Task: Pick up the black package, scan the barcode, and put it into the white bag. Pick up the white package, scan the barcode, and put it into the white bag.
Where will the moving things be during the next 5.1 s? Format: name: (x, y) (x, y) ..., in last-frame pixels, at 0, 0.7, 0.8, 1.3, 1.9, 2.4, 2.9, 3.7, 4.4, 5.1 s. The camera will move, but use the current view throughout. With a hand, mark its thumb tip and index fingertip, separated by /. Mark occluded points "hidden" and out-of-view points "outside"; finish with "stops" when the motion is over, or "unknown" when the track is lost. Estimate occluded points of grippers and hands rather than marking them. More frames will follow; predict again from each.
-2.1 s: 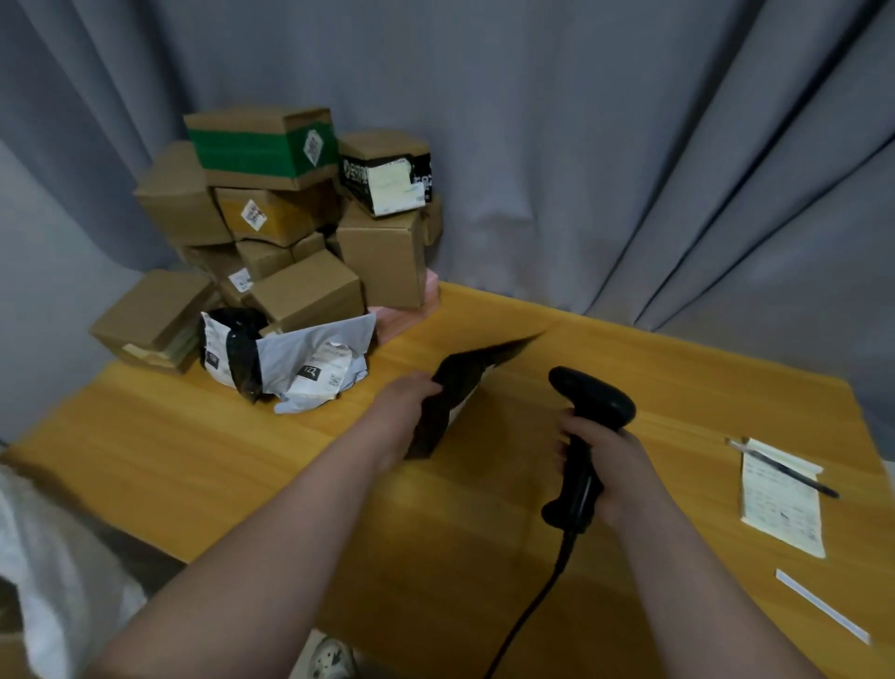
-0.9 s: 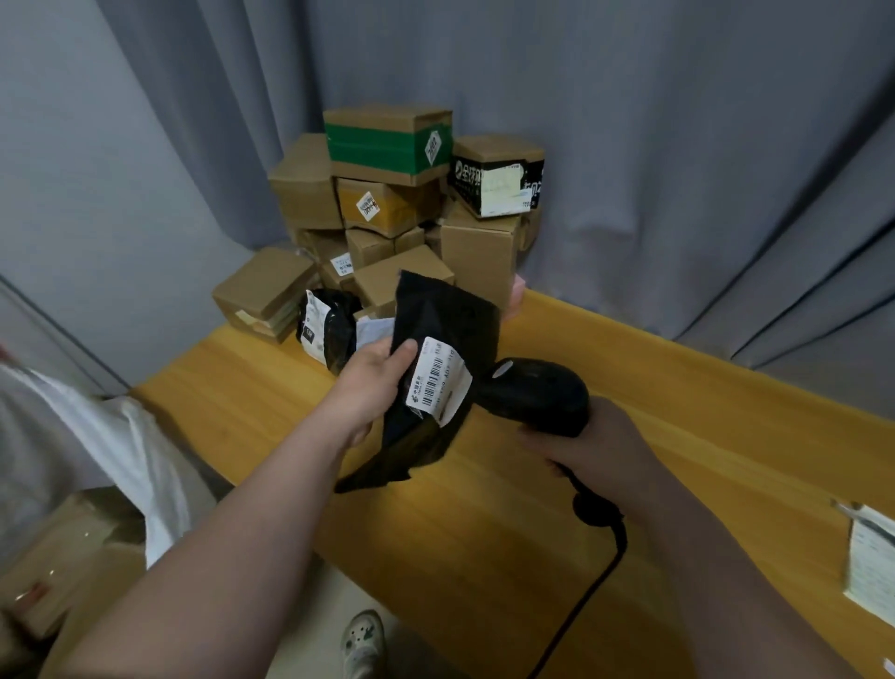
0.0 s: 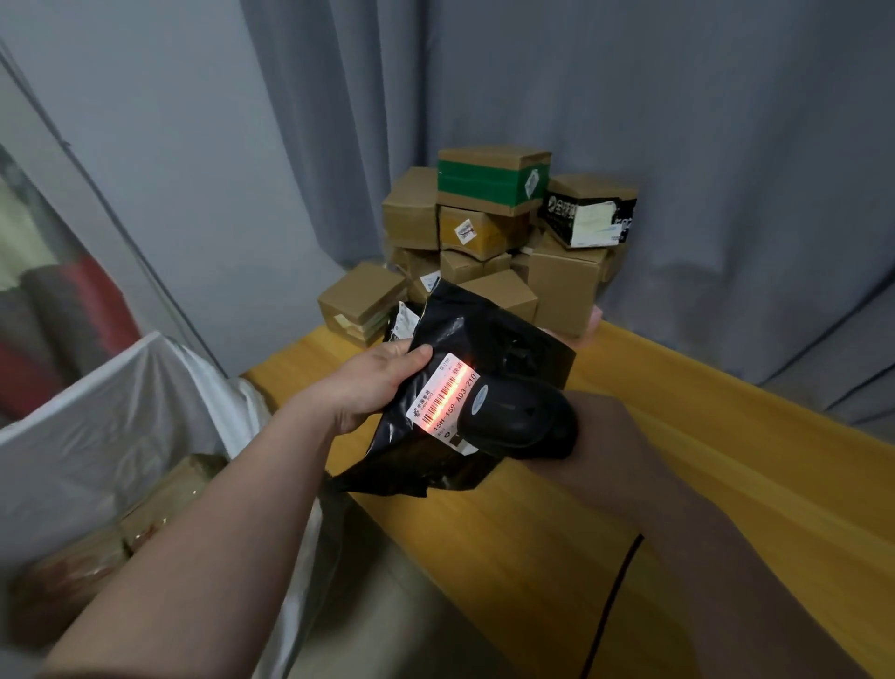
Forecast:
black handheld barcode scanner: (523, 420) (272, 417) (245, 418) (208, 404) (246, 465) (285, 451) (285, 445) (265, 449) (412, 420) (605, 398)
flat black plastic mailer: (450, 392) (197, 396) (173, 397) (53, 403) (182, 511) (222, 581) (226, 580) (183, 519) (187, 484) (187, 484)
white plastic mailer: (473, 359) (473, 359) (473, 359) (473, 359) (473, 359) (473, 359) (473, 359) (473, 359) (473, 359) (493, 367)
left hand: (434, 349)/(442, 364) (194, 356)/(212, 368) (170, 357)/(190, 366) (33, 366)/(57, 371) (122, 484)/(97, 484) (216, 556)/(245, 512) (215, 517)/(223, 495) (192, 474)/(197, 435) (332, 368)/(344, 363) (493, 350)/(500, 335)
right hand: (512, 455)/(516, 424) (256, 454)/(275, 428) (236, 453)/(244, 432) (187, 440)/(205, 438) (216, 487)/(232, 478) (258, 472)/(271, 471) (262, 467)/(273, 461) (239, 473)/(254, 470) (378, 432)/(391, 433) (570, 399)/(570, 396)

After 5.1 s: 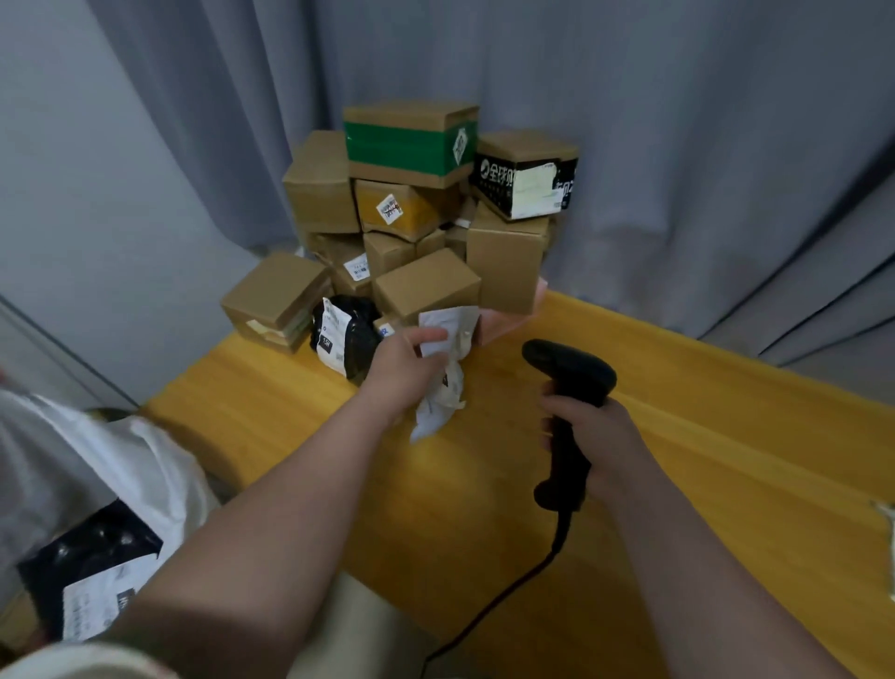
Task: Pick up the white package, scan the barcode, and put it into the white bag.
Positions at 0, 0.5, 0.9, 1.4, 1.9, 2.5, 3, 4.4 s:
black handheld barcode scanner: (572, 395) (621, 386) (634, 379) (663, 352) (676, 344) (628, 352) (576, 367) (70, 540)
white plastic mailer: (442, 367) (512, 368) (517, 368) (565, 361) (539, 394) (482, 364) (447, 364) outside
left hand: (441, 351)/(446, 332) (480, 365)/(482, 329) (473, 352)/(453, 316) (568, 372)/(609, 266) (595, 328)/(577, 337) (483, 290)/(486, 297) (445, 289)/(440, 294) outside
right hand: (534, 402)/(534, 396) (564, 388)/(580, 389) (576, 378)/(588, 377) (606, 362)/(622, 351) (614, 358)/(631, 344) (579, 379)/(584, 381) (547, 411)/(542, 386) (48, 597)/(75, 587)

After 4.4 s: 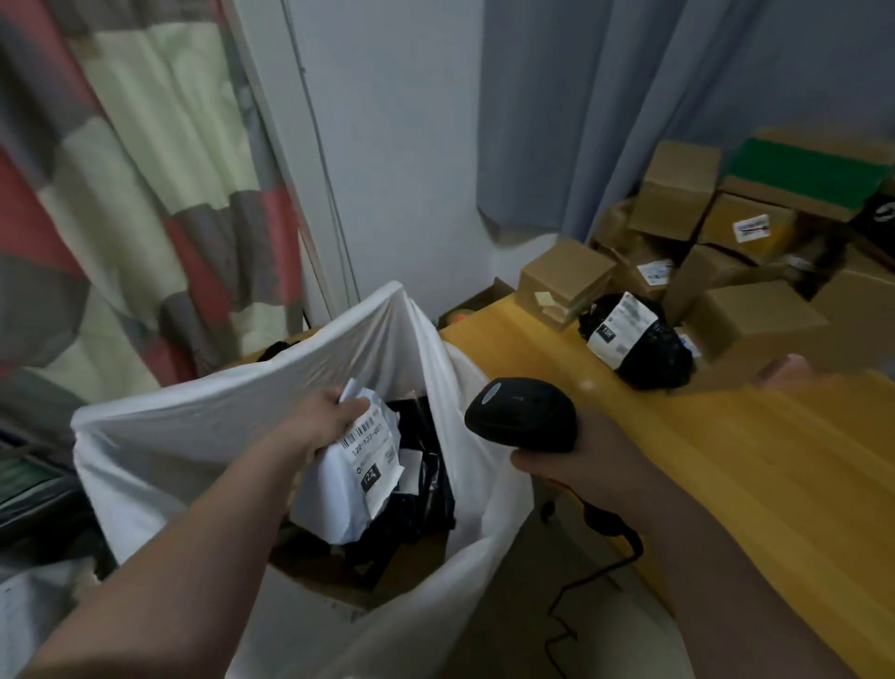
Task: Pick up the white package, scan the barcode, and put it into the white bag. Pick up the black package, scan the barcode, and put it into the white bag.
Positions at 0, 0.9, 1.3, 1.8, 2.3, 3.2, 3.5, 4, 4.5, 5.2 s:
black handheld barcode scanner: (531, 420) (446, 426) (426, 437) (401, 426) (578, 385) (807, 372) (778, 347) (832, 355) (843, 361) (843, 347)
white plastic mailer: (350, 465) (316, 522) (326, 521) (289, 534) (285, 515) (281, 486) stops
bulky black plastic package: (635, 340) (635, 340) (635, 340) (635, 340) (635, 340) (644, 318) (683, 362) (712, 360) (704, 350) (670, 356)
left hand: (367, 399)/(356, 415) (330, 447)/(339, 450) (297, 508)/(299, 511) (306, 465)/(314, 467) (495, 360)/(502, 356) (683, 343)/(685, 339) (705, 286)/(711, 288) (656, 301)/(622, 296) (667, 321)/(646, 332) (616, 312)/(616, 321)
right hand: (512, 454)/(527, 455) (426, 456)/(439, 458) (410, 467)/(420, 465) (386, 457)/(394, 452) (548, 404)/(556, 406) (762, 370)/(768, 375) (724, 358)/(732, 346) (772, 345)/(776, 339) (783, 341)/(793, 330) (782, 337)/(803, 334)

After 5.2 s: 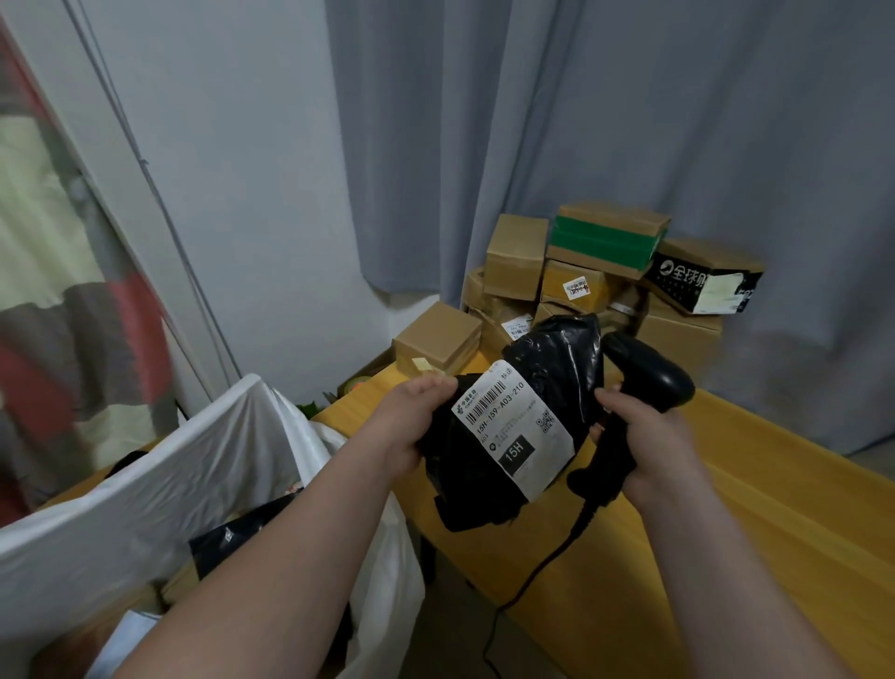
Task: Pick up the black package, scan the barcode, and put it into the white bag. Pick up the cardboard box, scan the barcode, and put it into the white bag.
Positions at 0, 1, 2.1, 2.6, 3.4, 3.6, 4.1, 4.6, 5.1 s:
black handheld barcode scanner: (633, 396) (530, 415) (352, 504) (291, 583) (308, 556) (373, 504) (596, 431) (709, 389) (725, 396)
bulky black plastic package: (512, 420) (450, 431) (279, 515) outside outside outside outside hidden hidden
small cardboard box with red writing on its label: (598, 363) (598, 363) (598, 363) (598, 363) (598, 363) (598, 363) (598, 363) (583, 372) (578, 375)
left hand: (459, 385)/(466, 391) (402, 400)/(414, 407) (192, 512)/(212, 511) (172, 655)/(184, 658) (228, 592)/(230, 601) (292, 500)/(297, 503) (500, 403)/(503, 395) (597, 392)/(560, 346) (592, 398)/(561, 341)
right hand: (591, 392)/(605, 388) (505, 457)/(503, 427) (347, 551)/(344, 544) (276, 636)/(286, 621) (296, 600)/(302, 594) (351, 541)/(364, 545) (558, 441)/(564, 441) (673, 389)/(674, 391) (688, 397)/(691, 397)

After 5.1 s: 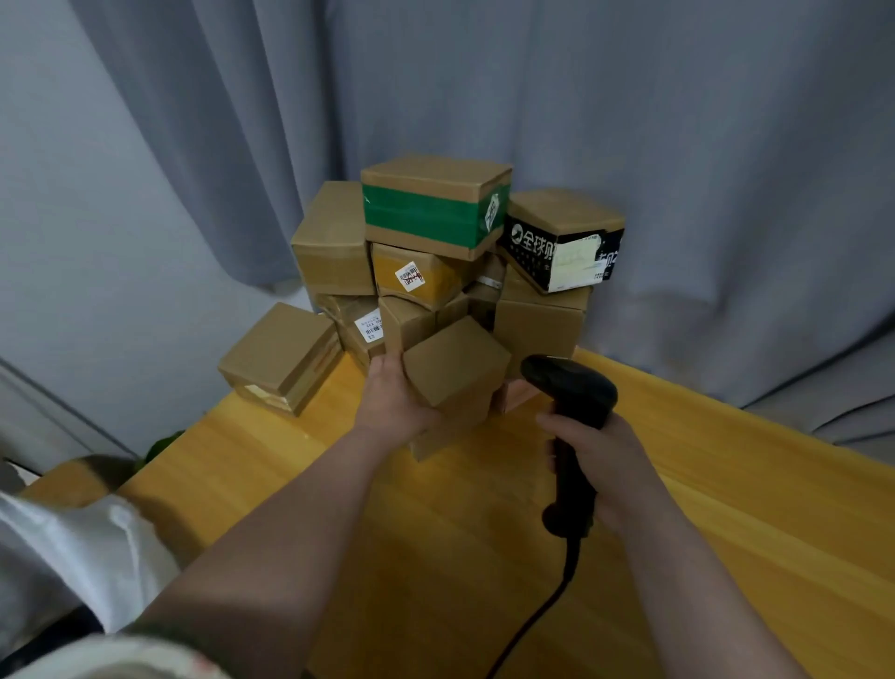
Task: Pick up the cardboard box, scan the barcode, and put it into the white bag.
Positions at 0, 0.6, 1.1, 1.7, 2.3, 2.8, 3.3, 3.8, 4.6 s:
black handheld barcode scanner: (575, 413) (498, 423) (387, 441) (329, 431) (366, 430) (352, 440) (343, 452) (430, 456) (468, 427)
small cardboard box with red writing on its label: (456, 367) (407, 379) (368, 394) (322, 382) (364, 372) (353, 379) (300, 362) (416, 458) (431, 407)
left hand: (444, 416)/(406, 346) (341, 481)/(303, 362) (213, 475)/(214, 364) (239, 496)/(195, 352) (174, 380)/(209, 350) (201, 411)/(240, 406) (186, 425)/(216, 402) (337, 434)/(345, 448) (368, 449)/(383, 431)
right hand: (532, 421)/(537, 418) (451, 413)/(454, 392) (298, 513)/(361, 410) (247, 446)/(295, 418) (293, 437)/(325, 406) (290, 440)/(316, 419) (265, 485)/(305, 424) (374, 457)/(382, 438) (420, 429)/(421, 409)

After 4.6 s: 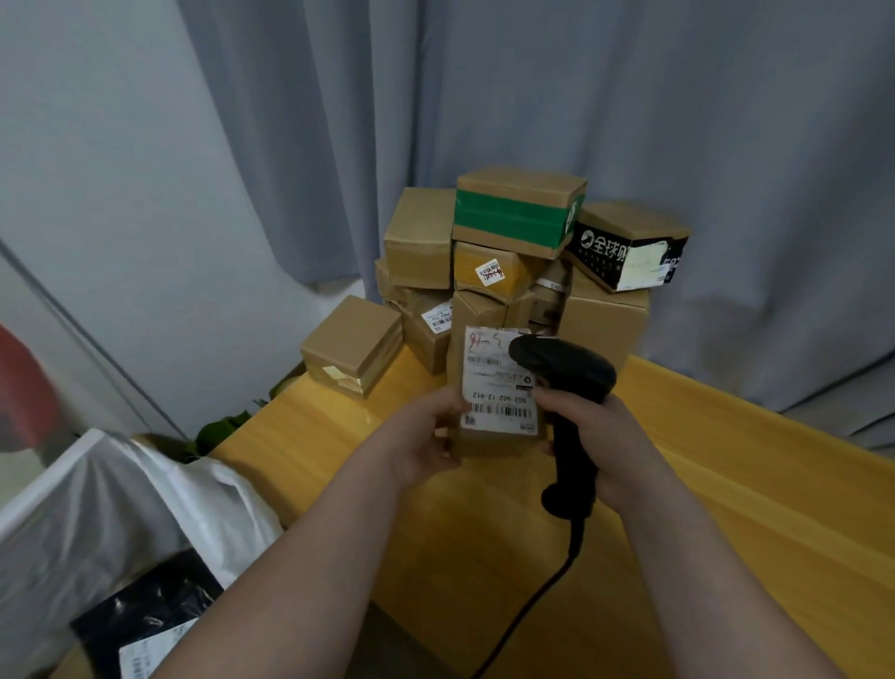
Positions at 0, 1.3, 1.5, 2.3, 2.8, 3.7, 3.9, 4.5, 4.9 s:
black handheld barcode scanner: (571, 392) (356, 439) (292, 467) (182, 587) (201, 623) (417, 483) (517, 456) (623, 430) (634, 417)
small cardboard box with red writing on its label: (498, 392) (182, 423) (114, 465) (58, 670) outside hidden hidden hidden (234, 630)
small cardboard box with blue-printed white tape: (508, 388) (508, 388) (508, 388) (508, 388) (508, 388) (508, 388) (508, 388) (508, 390) (515, 416)
left hand: (472, 413)/(479, 401) (200, 426)/(208, 426) (139, 461)/(148, 456) (65, 645)/(76, 669) outside (314, 452)/(320, 440) (418, 425)/(411, 406) (506, 423)/(474, 375) (483, 425)/(480, 412)
right hand: (529, 392)/(526, 377) (335, 485)/(329, 454) (277, 517)/(263, 490) (166, 633)/(168, 626) (174, 677)/(181, 654) (385, 510)/(392, 500) (481, 469)/(486, 469) (588, 431)/(592, 433) (595, 406)/(602, 412)

